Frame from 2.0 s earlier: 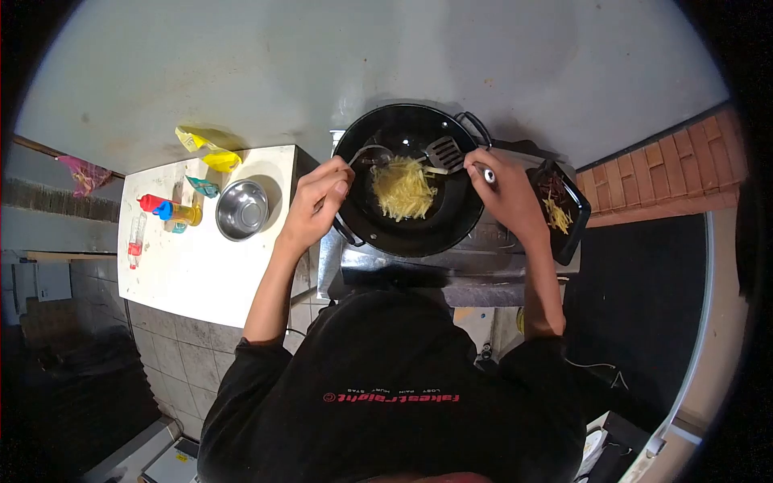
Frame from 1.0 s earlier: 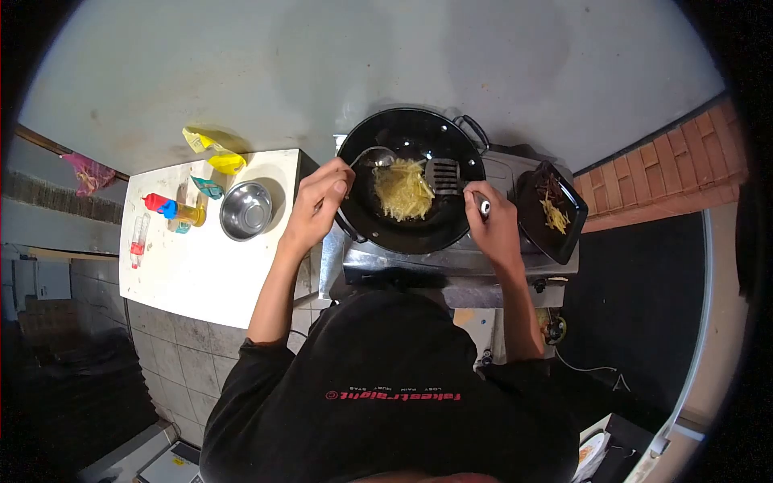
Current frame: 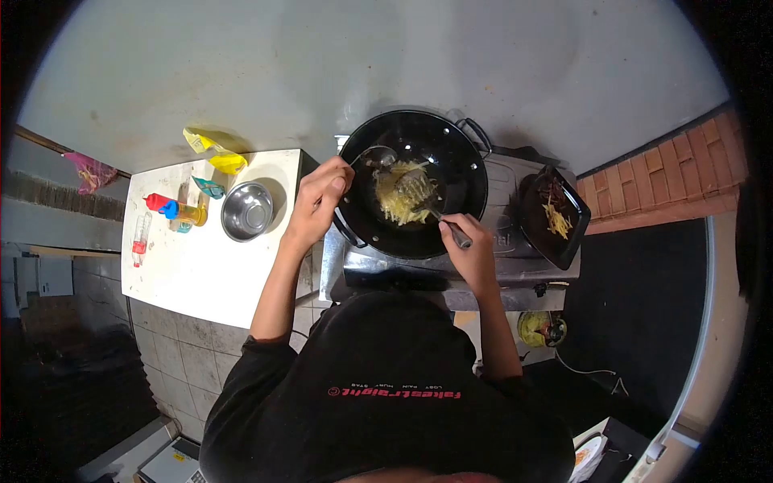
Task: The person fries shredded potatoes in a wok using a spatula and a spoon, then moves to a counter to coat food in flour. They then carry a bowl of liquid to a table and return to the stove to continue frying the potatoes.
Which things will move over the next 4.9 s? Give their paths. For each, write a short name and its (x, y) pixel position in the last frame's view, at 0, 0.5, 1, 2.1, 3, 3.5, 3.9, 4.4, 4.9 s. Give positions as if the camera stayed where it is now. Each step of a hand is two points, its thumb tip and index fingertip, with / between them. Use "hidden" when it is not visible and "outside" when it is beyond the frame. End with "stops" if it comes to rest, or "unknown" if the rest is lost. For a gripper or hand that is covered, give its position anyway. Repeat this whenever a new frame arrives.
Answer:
slotted metal spatula: (431, 209) (428, 208) (436, 187) (435, 220) (428, 212) (421, 210) (423, 211) (432, 206) (436, 204)
metal spoon: (368, 151) (362, 150) (359, 153) (357, 160) (344, 170) (372, 173) (374, 175) (354, 178) (379, 170)
left hand: (345, 177)/(344, 189) (340, 178)/(339, 187) (338, 181)/(338, 188) (337, 186)/(335, 196) (307, 185)/(317, 203) (362, 215)/(360, 216) (354, 214)/(354, 220) (329, 212)/(334, 219) (377, 225)/(372, 223)
right hand: (444, 224)/(451, 219) (447, 218)/(453, 218) (455, 197)/(457, 198) (461, 231)/(463, 234) (448, 227)/(451, 225) (441, 229)/(442, 226) (443, 226)/(446, 227) (449, 220)/(453, 221) (455, 226)/(455, 223)

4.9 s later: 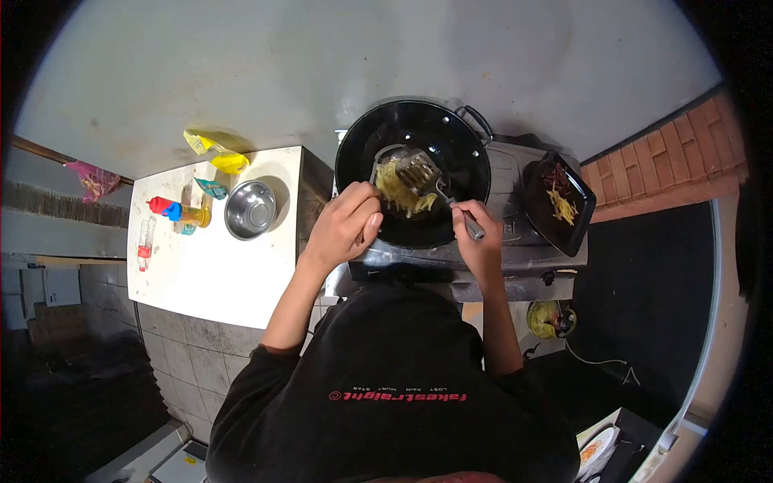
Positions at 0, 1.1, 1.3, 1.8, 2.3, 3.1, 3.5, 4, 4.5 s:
slotted metal spatula: (438, 191) (442, 183) (455, 178) (458, 162) (448, 172) (459, 169) (435, 189) (431, 180) (450, 172)
metal spoon: (378, 157) (245, 214) (253, 215) (259, 215) (240, 210) stops
left hand: (378, 212)/(373, 210) (226, 221)/(236, 228) (229, 222)/(242, 225) (239, 230)/(245, 229) (245, 245)/(225, 251) (352, 232)/(329, 210) (351, 232)/(334, 210) (352, 232)/(335, 210) (343, 231)/(334, 209)
right hand: (458, 212)/(458, 209) (467, 206)/(466, 203) (471, 204)/(471, 199) (463, 201)/(461, 195) (456, 200)/(456, 196) (463, 209)/(462, 202) (455, 206)/(449, 210) (444, 213)/(444, 210) (455, 215)/(452, 208)

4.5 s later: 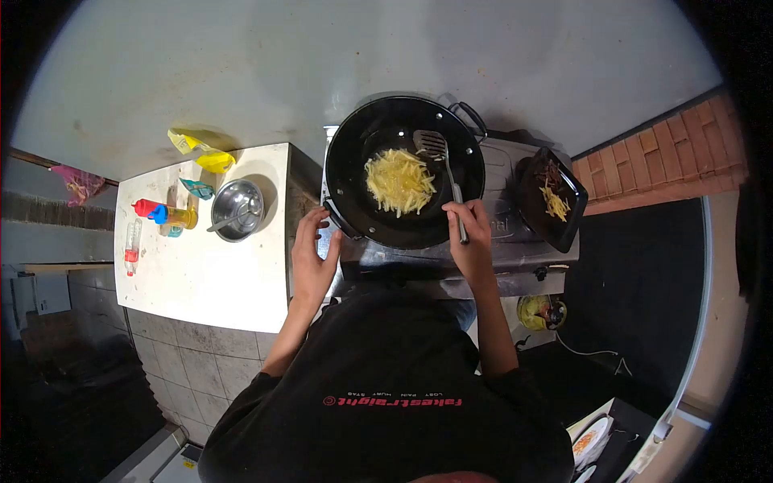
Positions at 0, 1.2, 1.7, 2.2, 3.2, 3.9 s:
slotted metal spatula: (447, 171) (427, 180) (424, 187) (432, 169) (427, 183) (441, 175)
right hand: (452, 215)/(449, 208) (446, 206)/(446, 204) (436, 202)/(440, 202) (441, 204)/(443, 196) (448, 194)/(447, 199) (458, 184)/(460, 188)

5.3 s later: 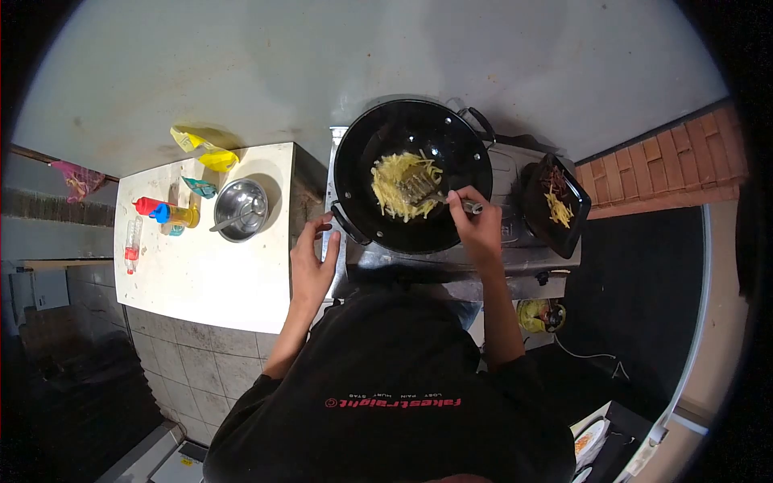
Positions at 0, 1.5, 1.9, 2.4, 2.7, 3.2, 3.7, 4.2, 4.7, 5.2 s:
slotted metal spatula: (435, 196) (470, 163) (455, 159) (459, 150) (443, 161) (407, 204) (399, 202) (465, 172) (409, 132) (434, 138)
right hand: (454, 195)/(456, 204) (471, 143)/(482, 142) (457, 144)/(462, 142) (474, 141)/(477, 138) (478, 151)/(478, 157) (418, 222)/(420, 214) (404, 238)/(400, 221) (478, 158)/(480, 155) (431, 142)/(423, 135) (453, 143)/(448, 136)

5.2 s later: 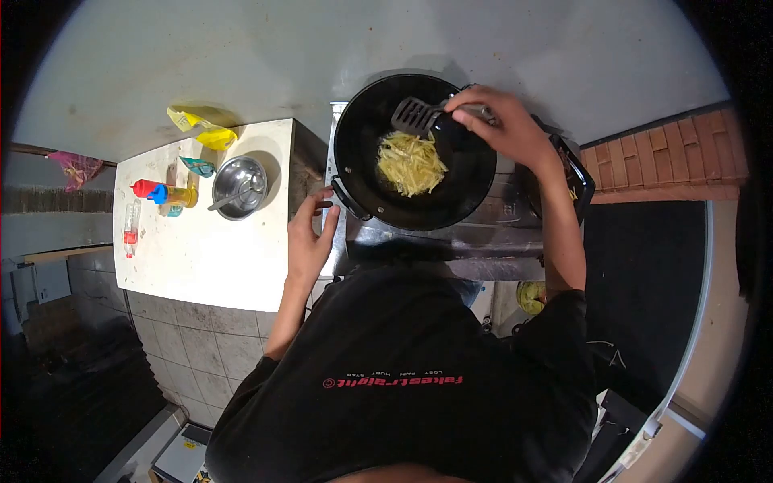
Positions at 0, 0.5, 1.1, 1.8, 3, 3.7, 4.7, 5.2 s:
slotted metal spatula: (437, 111) (461, 118) (451, 137) (428, 180) (418, 180) (438, 191) (440, 145) (448, 138)
right hand: (457, 117)/(453, 109) (477, 107)/(479, 103) (473, 119)/(470, 122) (434, 213)/(429, 197) (427, 227)/(414, 208) (458, 237)/(445, 227) (459, 145)/(460, 142) (470, 161)/(467, 150)

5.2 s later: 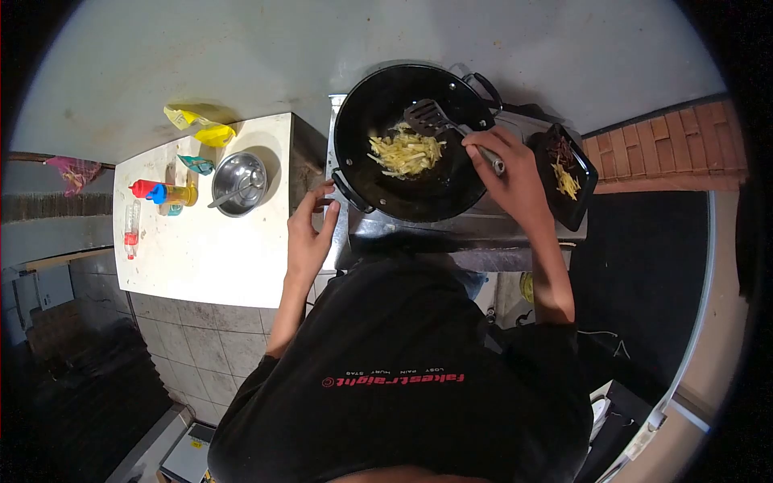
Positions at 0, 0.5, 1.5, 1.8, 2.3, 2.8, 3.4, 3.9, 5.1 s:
slotted metal spatula: (451, 127) (415, 157) (443, 163) (446, 166) (434, 169) (440, 177) (436, 171) (448, 167) (463, 137)
pile of pale yellow shredded potatoes: (406, 151) (410, 152) (412, 149) (411, 149) (415, 151) (415, 151) (415, 151) (416, 147) (422, 154)
left hand: (337, 205)/(333, 190) (338, 205)/(333, 191) (338, 202)/(334, 189) (340, 208)/(334, 194) (419, 463)/(431, 473) (492, 482)/outside outside (406, 269)/(419, 258) (335, 220)/(334, 206)
right hand: (474, 150)/(471, 139) (441, 163)/(441, 161) (461, 176)/(468, 186) (462, 181)/(473, 186) (454, 184)/(463, 189) (454, 192)/(465, 195) (456, 184)/(465, 187) (466, 182)/(473, 189) (482, 175)/(485, 167)

